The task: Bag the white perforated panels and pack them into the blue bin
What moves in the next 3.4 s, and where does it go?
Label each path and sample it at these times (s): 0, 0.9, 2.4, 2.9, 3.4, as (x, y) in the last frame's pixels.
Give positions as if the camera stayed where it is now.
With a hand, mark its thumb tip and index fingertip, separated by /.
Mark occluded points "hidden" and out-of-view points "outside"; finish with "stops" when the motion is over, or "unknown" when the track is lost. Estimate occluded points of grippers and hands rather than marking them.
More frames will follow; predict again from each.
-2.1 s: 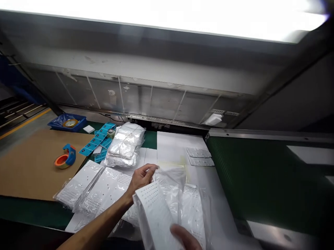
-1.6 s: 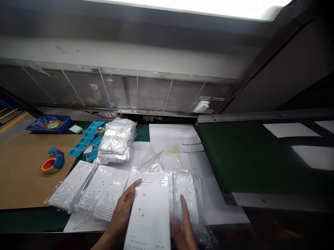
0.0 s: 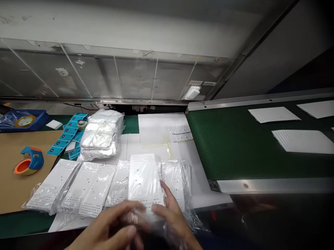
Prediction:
white perforated panel pair: (145, 183) (176, 190) (180, 192) (181, 188) (183, 189)
clear plastic bag: (145, 191) (174, 194) (177, 191) (178, 188) (181, 189)
left hand: (135, 228)/(147, 209) (182, 171)/(180, 162) (187, 170)/(180, 163) (189, 169)/(184, 162) (191, 170)/(184, 162)

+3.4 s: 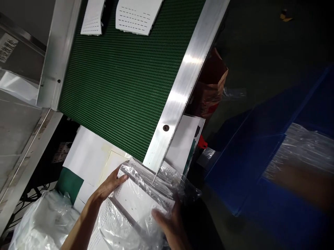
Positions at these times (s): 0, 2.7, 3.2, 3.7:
white perforated panel pair: (142, 203) outside hidden hidden
clear plastic bag: (137, 212) outside hidden hidden
stack of bagged white panels: (150, 182) (316, 189) hidden hidden
left hand: (127, 174)/(127, 160) (328, 196)/outside outside outside

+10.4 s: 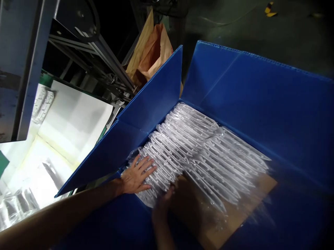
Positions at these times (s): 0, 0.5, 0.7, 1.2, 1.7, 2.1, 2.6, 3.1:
stack of bagged white panels: (151, 179) (151, 182) (145, 177) stops
bagged white panel pack: hidden hidden (51, 187) (51, 187) (35, 199) outside outside outside
stack of bagged white panels: hidden hidden (11, 226) (11, 226) (11, 226) (11, 226) (12, 227) (17, 222)
left hand: (152, 189)/(158, 170) (156, 199)/(164, 183) unknown

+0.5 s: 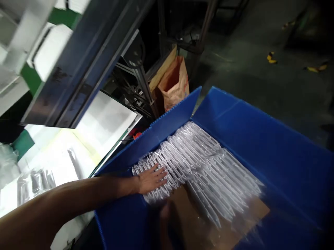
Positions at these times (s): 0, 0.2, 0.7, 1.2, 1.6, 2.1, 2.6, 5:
stack of bagged white panels: (154, 185) (150, 179) stops
bagged white panel pack: hidden (66, 172) (66, 172) (54, 180) (6, 209) (13, 203) (18, 199) (203, 221)
stack of bagged white panels: hidden (24, 201) (24, 201) (24, 201) (24, 201) (24, 203) (29, 198) (205, 208)

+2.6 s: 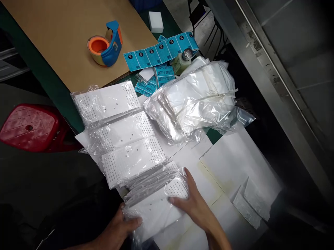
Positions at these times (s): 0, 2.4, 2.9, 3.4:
bagged white panel pack: (157, 207) outside outside outside
stack of bagged white panels: (151, 183) outside outside outside
left hand: (139, 217)/(135, 197) outside outside outside
right hand: (172, 196)/(183, 172) outside outside outside

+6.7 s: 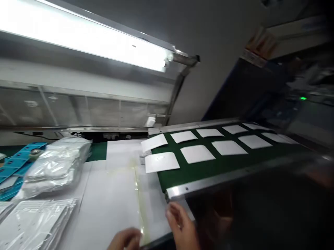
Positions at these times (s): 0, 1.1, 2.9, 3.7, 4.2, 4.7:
white perforated panel: (154, 143) (120, 154) (96, 168) (88, 173) (88, 173) (90, 184)
white perforated panel: (162, 162) hidden (94, 169) (87, 174) (87, 174) (96, 180)
clear plastic bag: hidden hidden (77, 161) (83, 192) (92, 178) (105, 166)
left hand: (132, 214)/(137, 216) (120, 153)/(124, 149) (74, 164)/(77, 167) (89, 174)/(87, 181) (80, 173)/(78, 178) (99, 159)/(105, 162)

